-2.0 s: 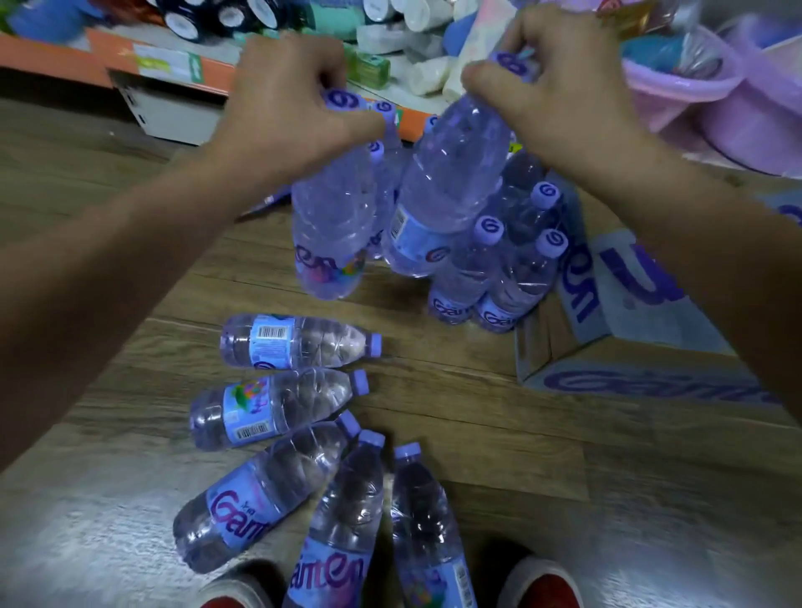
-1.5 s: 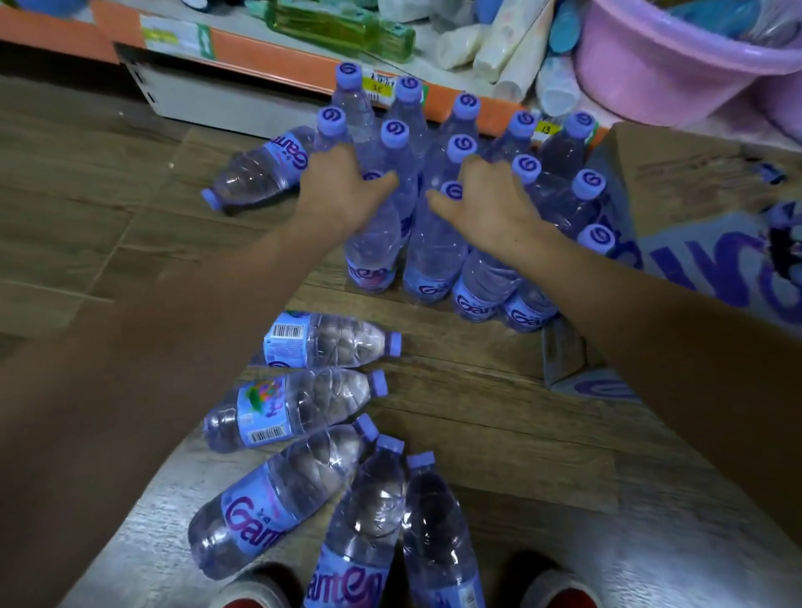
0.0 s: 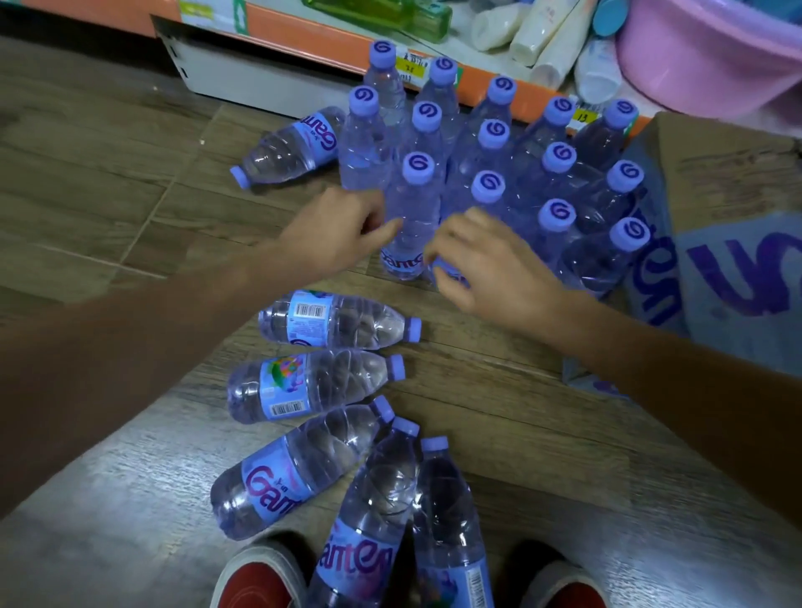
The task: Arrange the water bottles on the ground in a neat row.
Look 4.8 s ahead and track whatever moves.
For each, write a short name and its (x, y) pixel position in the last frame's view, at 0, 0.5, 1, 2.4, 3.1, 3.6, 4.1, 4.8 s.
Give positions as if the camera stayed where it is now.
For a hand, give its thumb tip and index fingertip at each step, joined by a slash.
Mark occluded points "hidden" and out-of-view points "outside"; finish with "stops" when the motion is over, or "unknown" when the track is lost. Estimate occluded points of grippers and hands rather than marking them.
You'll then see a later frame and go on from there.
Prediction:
clear water bottle with blue cap: (338, 322) (331, 320) (325, 248) (348, 192) stops
clear water bottle with blue cap: (313, 384) (298, 375) (242, 274) (256, 223) (480, 307) (518, 322) (517, 324) (508, 320)
clear water bottle with blue cap: (298, 469) (298, 469) (298, 469) (297, 463) (554, 365) (595, 340) (589, 338) (578, 337)
clear water bottle with blue cap: (371, 520) (371, 520) (371, 520) (371, 520) (371, 520) (371, 520) (371, 520) (366, 541)
clear water bottle with blue cap: (449, 533) (449, 533) (449, 533) (449, 533) (449, 533) (449, 533) (449, 533) (450, 557)
left hand: (401, 224)/(376, 227) (408, 367)/(411, 355) (241, 240)/(243, 228) (255, 199)/(248, 170) (495, 283)/(518, 262) (542, 291)/(572, 287) (539, 292)/(570, 295) (435, 452)/(414, 442)
right hand: (444, 263)/(438, 256) (391, 344)/(392, 323) (315, 197)/(343, 194) (378, 434)/(371, 411) (589, 340)/(579, 308) (622, 321)/(610, 285) (629, 314)/(601, 287) (425, 464)/(437, 459)

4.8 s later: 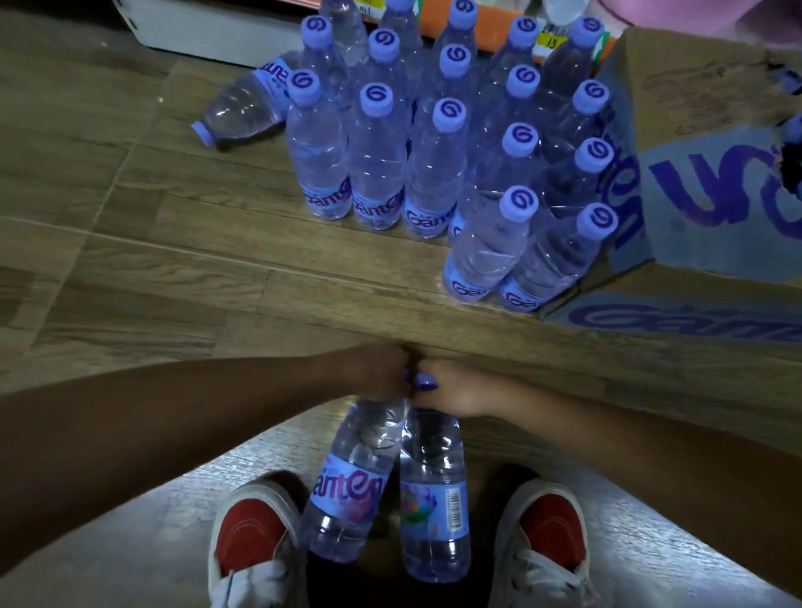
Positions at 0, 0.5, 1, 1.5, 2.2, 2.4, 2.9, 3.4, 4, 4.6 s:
clear water bottle with blue cap: (355, 474) (348, 342) (349, 214) (362, 218) stops
clear water bottle with blue cap: (434, 483) (410, 408) (414, 223) (420, 234) (424, 229) (424, 226) (421, 238) stops
clear water bottle with blue cap: (248, 103) (248, 103) (248, 103) (248, 103) (248, 103) (248, 103) (248, 103) (256, 95) (217, 99) (261, 173)
left hand: (416, 390)/(397, 384) (374, 290)/(364, 273) (370, 161)/(350, 135) (388, 173)/(371, 145) (390, 175)/(374, 144) (386, 170)/(369, 137) (296, 149)/(293, 154) (239, 130)/(207, 106) (208, 56)/(174, 61) (253, 117)/(228, 112)
right hand: (406, 400)/(418, 396) (391, 363)/(395, 340) (414, 192)/(400, 165) (428, 202)/(409, 179) (427, 188)/(427, 163) (421, 188)/(422, 160) (410, 199)/(420, 182) (306, 123)/(313, 97) (339, 136)/(348, 107) (389, 185)/(389, 138)

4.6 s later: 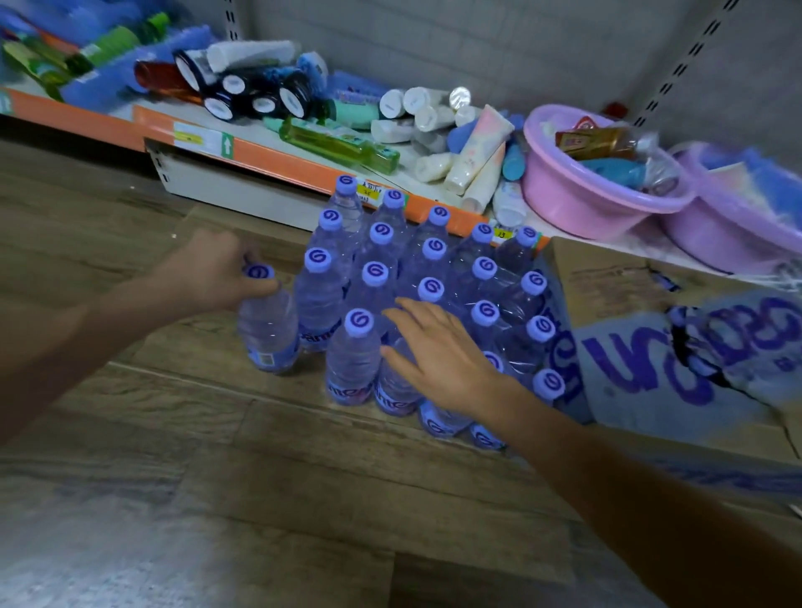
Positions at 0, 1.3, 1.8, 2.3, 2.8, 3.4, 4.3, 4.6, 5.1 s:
clear water bottle with blue cap: (449, 414) (449, 414) (449, 414) (449, 414) (449, 414) (464, 402) (488, 468) (550, 538) (591, 500)
clear water bottle with blue cap: (516, 414) (516, 414) (516, 414) (516, 414) (516, 414) (519, 414) (579, 528) (669, 570) (675, 522)
clear water bottle with blue cap: (268, 322) (293, 351) (292, 344) (268, 316) stops
left hand: (272, 281)/(252, 276) (294, 327)/(284, 309) (296, 326)/(297, 306) (303, 321)/(303, 289) (505, 396)/(494, 355) (482, 380)/(485, 362) (501, 493)/(498, 451) (592, 510)/(580, 470) (637, 482)/(632, 445)
right hand: (384, 346)/(384, 306) (391, 365)/(386, 324) (410, 360)/(400, 318) (413, 358)/(402, 313) (529, 377)/(526, 354) (540, 396)/(531, 373) (629, 525)/(609, 482) (701, 542)/(676, 500) (709, 498)/(691, 463)

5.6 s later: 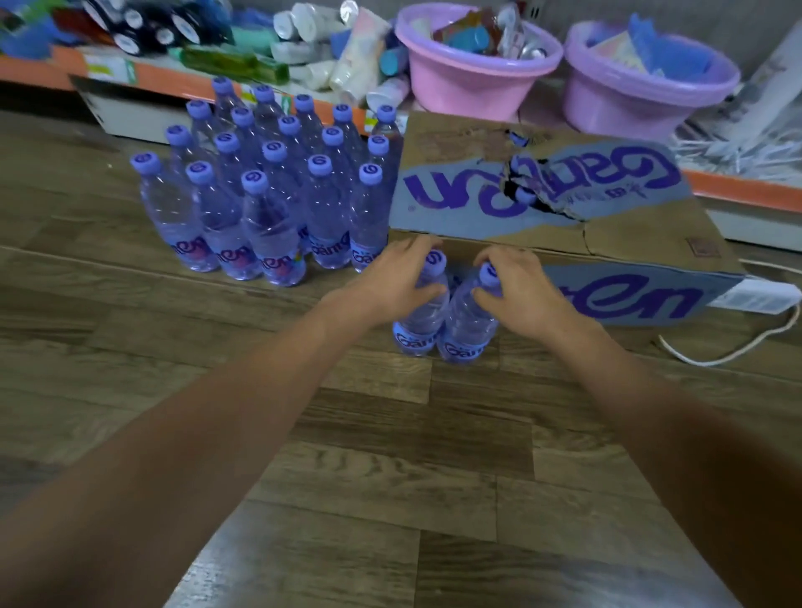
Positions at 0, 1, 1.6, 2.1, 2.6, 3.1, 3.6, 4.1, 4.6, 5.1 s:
clear water bottle with blue cap: (223, 223) (230, 237) (338, 401) (549, 351) (543, 329) (531, 315) stops
clear water bottle with blue cap: (273, 231) (269, 244) (398, 448) (598, 363) (582, 335) (586, 324) stops
clear water bottle with blue cap: (174, 216) (174, 216) (174, 216) (174, 216) (174, 216) (174, 216) (174, 216) (200, 233) (201, 241) (239, 339)
clear water bottle with blue cap: (326, 213) (326, 213) (326, 213) (326, 213) (326, 213) (326, 213) (326, 213) (326, 213) (309, 232) (374, 388)
left hand: (441, 285)/(436, 242) (216, 211)/(215, 189) (340, 369)/(360, 342) (568, 317)/(564, 306) (549, 293)/(550, 296) (549, 256)/(548, 233) (187, 198)/(187, 188) (155, 182)/(165, 165) (161, 201)/(163, 184) (215, 294)/(230, 277)
right hand: (475, 289)/(474, 260) (268, 220)/(250, 194) (397, 396)/(388, 372) (627, 342)/(618, 314) (615, 307)/(600, 288) (589, 268)/(584, 245) (320, 238)/(323, 212) (295, 185)/(308, 136) (300, 207)/(301, 193) (379, 346)/(374, 329)

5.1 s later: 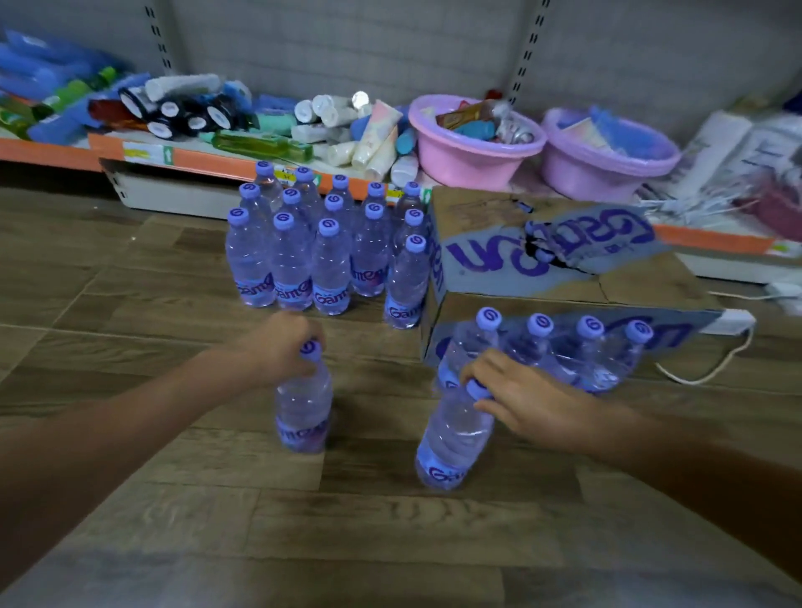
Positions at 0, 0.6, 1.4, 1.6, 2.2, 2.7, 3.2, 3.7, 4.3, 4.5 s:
clear water bottle with blue cap: (331, 267) (331, 267) (331, 267) (331, 267) (331, 267) (331, 267) (333, 273) (337, 309) (466, 414) (479, 402)
clear water bottle with blue cap: (303, 401) (620, 417) (637, 374) (637, 372) (645, 354) stops
clear water bottle with blue cap: (454, 436) (686, 419) (680, 373) (676, 371) (689, 364) stops
clear water bottle with blue cap: (407, 282) (407, 282) (407, 282) (407, 282) (407, 282) (407, 282) (403, 282) (395, 317) (534, 422) (539, 411)
left hand: (313, 364)/(318, 346) (689, 394)/(673, 372) (687, 344)/(675, 338) (687, 343)/(675, 339) (679, 324)/(666, 302) (368, 256)/(367, 250) (333, 244)/(329, 222) (335, 288)/(332, 273) (485, 387)/(466, 371) (501, 379)/(490, 371)
right hand: (474, 399)/(463, 383) (750, 404)/(733, 382) (752, 357)/(719, 332) (743, 358)/(712, 331) (726, 358)/(712, 324) (505, 289)/(496, 279) (408, 257)/(414, 229) (400, 288)/(404, 279) (542, 391)/(542, 379) (555, 387)/(553, 375)

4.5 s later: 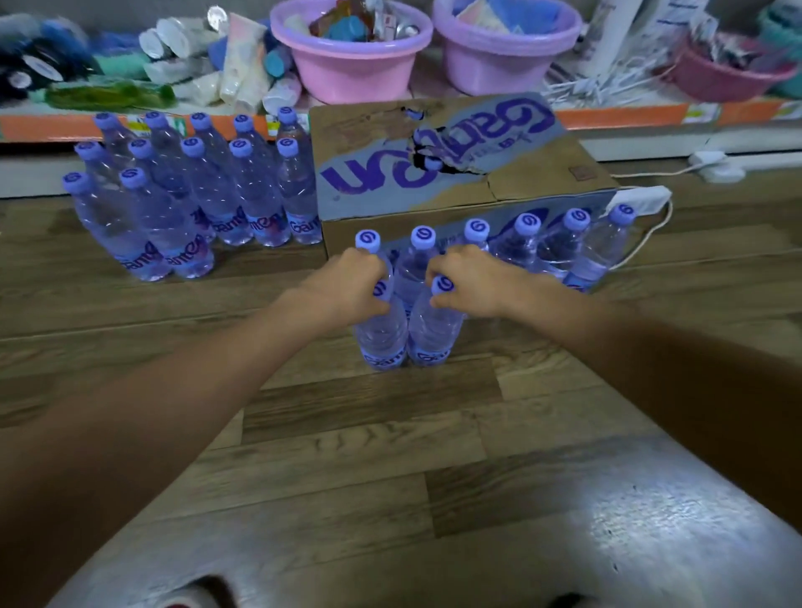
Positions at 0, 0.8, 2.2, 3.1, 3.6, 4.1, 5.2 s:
clear water bottle with blue cap: (169, 226) (169, 226) (177, 243) (522, 371) (532, 310) (525, 307) hidden
clear water bottle with blue cap: (117, 228) (117, 228) (144, 254) (459, 376) (484, 317) (481, 316) hidden
clear water bottle with blue cap: (435, 325) (433, 322) (417, 315) (417, 315) (417, 315) (417, 315) hidden
left hand: (381, 300)/(368, 294) (385, 301)/(375, 295) (120, 246)/(112, 226) (483, 352)/(470, 340) (515, 289)/(503, 278) (502, 279)/(501, 273) (243, 150)/(240, 130)
right hand: (434, 297)/(436, 285) (420, 289)/(426, 272) (163, 220)/(155, 206) (536, 343)/(522, 320) (560, 281)/(552, 254) (550, 275)/(538, 255) (270, 155)/(268, 131)

